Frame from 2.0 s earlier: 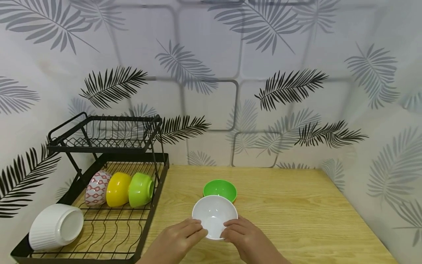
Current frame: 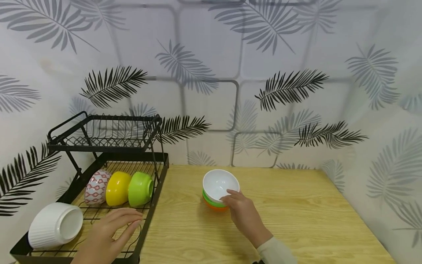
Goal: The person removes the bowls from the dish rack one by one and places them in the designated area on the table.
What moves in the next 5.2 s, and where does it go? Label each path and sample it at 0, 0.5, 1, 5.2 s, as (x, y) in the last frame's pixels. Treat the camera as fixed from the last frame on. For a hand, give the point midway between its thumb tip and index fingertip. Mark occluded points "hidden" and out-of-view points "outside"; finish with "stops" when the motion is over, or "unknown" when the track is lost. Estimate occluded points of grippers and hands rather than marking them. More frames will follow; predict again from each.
left hand: (148, 214) (121, 209) (101, 199) unknown
right hand: (224, 196) (224, 197) (225, 198) (228, 209)

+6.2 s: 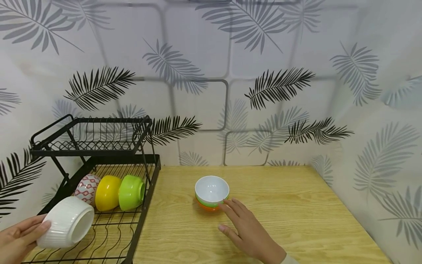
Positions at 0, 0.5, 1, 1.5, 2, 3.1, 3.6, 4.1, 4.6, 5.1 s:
ribbed white bowl with dark rim: (66, 222) (79, 221) (95, 215) (115, 214) (136, 212) (180, 213) (192, 218) (198, 221) (200, 222) (201, 222)
left hand: (66, 209) (80, 208) (91, 207) (112, 209) (138, 222) (181, 232) (194, 245) (200, 245) (201, 245) (204, 242)
right hand: (219, 208) (219, 209) (217, 210) (217, 210) (216, 213) (210, 218) (208, 223) (208, 230) (212, 236) (213, 236)

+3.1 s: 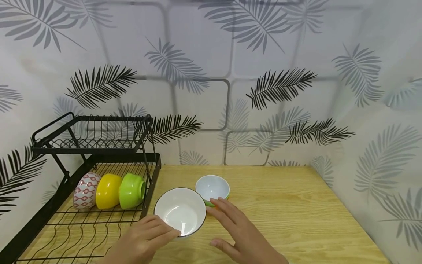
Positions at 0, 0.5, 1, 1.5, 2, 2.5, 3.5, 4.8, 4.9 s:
ribbed white bowl with dark rim: (180, 212) (192, 218) (199, 220) (201, 221) (202, 222) (210, 217) (255, 188) (253, 194) (253, 194)
left hand: (181, 232) (194, 244) (200, 245) (201, 244) (204, 241) (182, 214) (142, 180) (135, 176) (136, 177)
right hand: (210, 217) (208, 223) (208, 230) (212, 235) (213, 235) (221, 231) (253, 199) (250, 197) (249, 197)

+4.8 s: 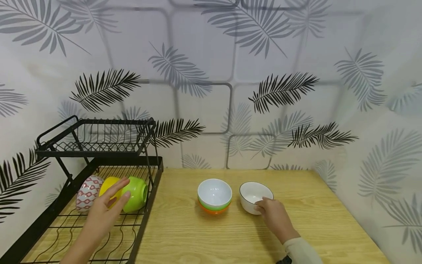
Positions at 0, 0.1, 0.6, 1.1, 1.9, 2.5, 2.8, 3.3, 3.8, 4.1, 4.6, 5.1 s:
left hand: (138, 179) (139, 180) (140, 180) (140, 176) (137, 178) (136, 182) (138, 184) (136, 186) (135, 187) (135, 186) (132, 185) (130, 184)
right hand: (252, 200) (252, 201) (252, 204) (248, 199) (243, 204) (239, 209) (236, 212) (233, 217) stops

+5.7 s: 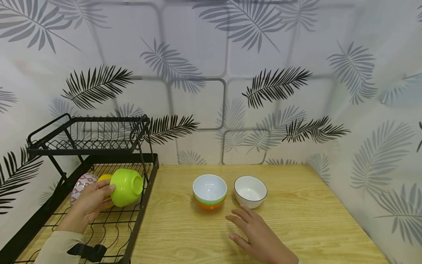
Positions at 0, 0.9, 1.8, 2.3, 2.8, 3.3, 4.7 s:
lime green bowl: (126, 187) (128, 188) (146, 193) (159, 201) (167, 207) (176, 208) (205, 213)
left hand: (124, 178) (125, 178) (142, 188) (155, 199) (164, 211) (173, 220) (202, 226)

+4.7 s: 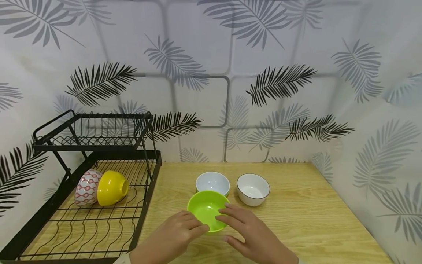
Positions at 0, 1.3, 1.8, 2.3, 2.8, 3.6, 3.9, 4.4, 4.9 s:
lime green bowl: (208, 210) (215, 216) (218, 222) (218, 228) (218, 232) stops
left hand: (205, 223) (211, 227) (203, 215) (185, 193) (183, 192) (168, 181) (151, 171) (134, 164) (126, 164)
right hand: (220, 220) (224, 229) (227, 231) (226, 236) (227, 241) (221, 239) (226, 230) (228, 227) (230, 226)

